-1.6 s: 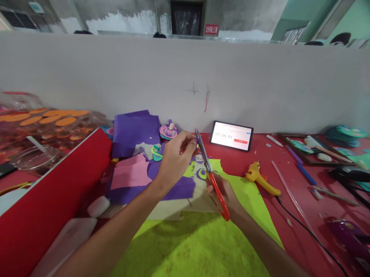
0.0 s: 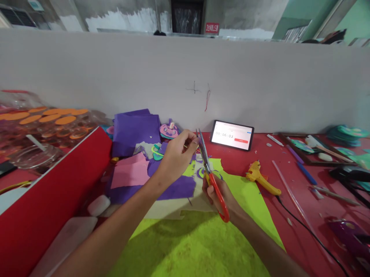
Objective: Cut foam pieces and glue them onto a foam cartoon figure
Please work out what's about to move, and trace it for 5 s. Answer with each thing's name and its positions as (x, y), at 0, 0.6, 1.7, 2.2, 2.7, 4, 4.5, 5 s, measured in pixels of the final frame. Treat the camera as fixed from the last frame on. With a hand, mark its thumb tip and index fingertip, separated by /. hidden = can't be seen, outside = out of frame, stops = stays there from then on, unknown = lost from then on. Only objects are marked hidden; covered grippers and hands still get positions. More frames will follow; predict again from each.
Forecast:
left hand: (198, 139)/(195, 146) (198, 142)/(198, 147) (196, 141)/(195, 146) (193, 139)/(197, 135) (196, 140)/(195, 140) stops

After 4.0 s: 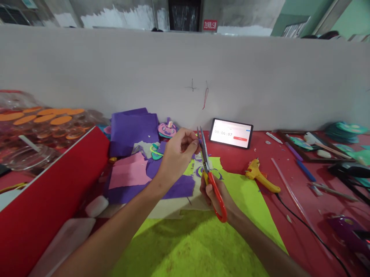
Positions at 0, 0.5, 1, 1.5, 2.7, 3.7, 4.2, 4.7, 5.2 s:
scissors with red and yellow handles: (209, 173) (210, 173) (210, 173) hidden (190, 203) (191, 194) stops
left hand: (198, 141)/(196, 141) (198, 142)/(196, 142) (197, 140)/(196, 140) (193, 139)/(196, 137) (208, 170)/(209, 170) (205, 170)/(206, 169) (204, 170)/(203, 169) (203, 164)/(201, 165) (196, 161)/(198, 160)

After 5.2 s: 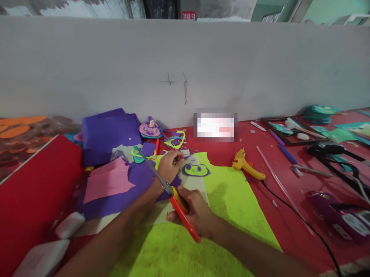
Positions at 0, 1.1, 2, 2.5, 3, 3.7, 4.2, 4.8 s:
scissors with red and yellow handles: (173, 196) (176, 187) (176, 187) (176, 187) (176, 187) (175, 187) (175, 187) (194, 179)
left hand: (181, 159)/(184, 158) (186, 163)/(187, 165) (189, 168)/(189, 166) (189, 167)/(186, 167) (189, 164)/(191, 165) (187, 163)/(191, 164) (188, 166)/(190, 166) (179, 148)/(183, 152)
right hand: (159, 224)/(178, 208) (163, 210)/(179, 204) (164, 210)/(179, 204) (163, 211)/(179, 205) (163, 211)/(179, 205) (162, 212)/(179, 205) (162, 213)/(178, 205) (182, 194)/(187, 196)

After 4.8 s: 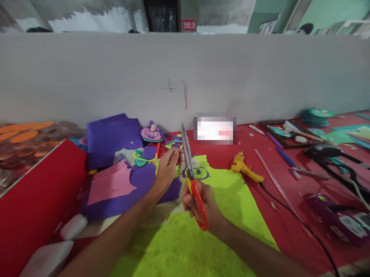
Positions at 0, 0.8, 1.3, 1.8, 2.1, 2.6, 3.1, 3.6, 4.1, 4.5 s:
scissors with red and yellow handles: (192, 180) (209, 164) (169, 155) (147, 171) stops
yellow hot glue gun: (243, 167) (243, 167) (243, 167) (243, 167) (241, 167) (233, 160) (212, 160) (217, 161) (215, 164) (210, 168)
left hand: (179, 151)/(184, 156) (211, 185)/(208, 150) (167, 173)/(170, 149) (150, 181)/(149, 166) (172, 162)/(175, 158) (192, 174)/(193, 168) (189, 173)/(191, 167) (187, 171)/(189, 172) (186, 170)/(187, 172) (181, 161)/(180, 163)
right hand: (182, 195)/(187, 198) (195, 176)/(191, 168) (188, 177)/(185, 175) (231, 169)/(228, 168) (246, 174)/(247, 172) (238, 167)/(236, 161) (208, 165)/(212, 171) (210, 166)/(216, 174) (211, 169)/(221, 175) (206, 173)/(211, 176)

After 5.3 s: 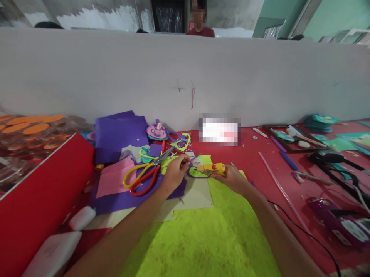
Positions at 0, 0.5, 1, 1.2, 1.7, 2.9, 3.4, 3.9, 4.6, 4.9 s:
yellow hot glue gun: (214, 168) (215, 169) (217, 170) (217, 170) (217, 169) (248, 149) (234, 157) (233, 160) (231, 164) (230, 165)
left hand: (188, 163)/(190, 163) (191, 166)/(193, 167) (191, 166)/(194, 164) (191, 167)/(193, 163) (191, 168)/(194, 163) (199, 168)/(201, 169) (200, 174)/(205, 176) (202, 176)/(206, 178) (196, 168)/(200, 168) (194, 165)/(197, 165)
right hand: (210, 173)/(212, 175) (210, 175)/(212, 176) (209, 175)/(212, 176) (210, 175)/(212, 176) (210, 174)/(214, 176) (239, 149)/(235, 159) (225, 158)/(230, 169) (223, 162)/(231, 171) (222, 166)/(233, 175) (221, 168)/(233, 174)

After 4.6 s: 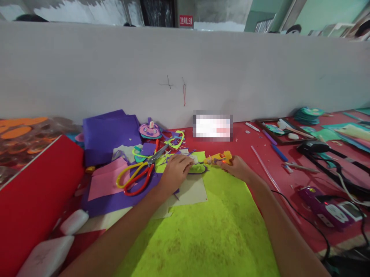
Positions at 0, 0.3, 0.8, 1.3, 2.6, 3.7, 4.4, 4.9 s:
left hand: (190, 165)/(194, 165) (188, 162)/(191, 162) (191, 164)/(193, 165) (194, 161)/(195, 163) (196, 167)/(200, 169) (195, 171)/(201, 167) (197, 171)/(201, 170) (199, 171)/(201, 171)
right hand: (215, 162)/(227, 170) (214, 163)/(227, 169) (214, 164)/(227, 169) (214, 165)/(225, 170) (214, 166)/(224, 170) (214, 166)/(223, 171) (218, 162)/(234, 167) (216, 159)/(226, 165)

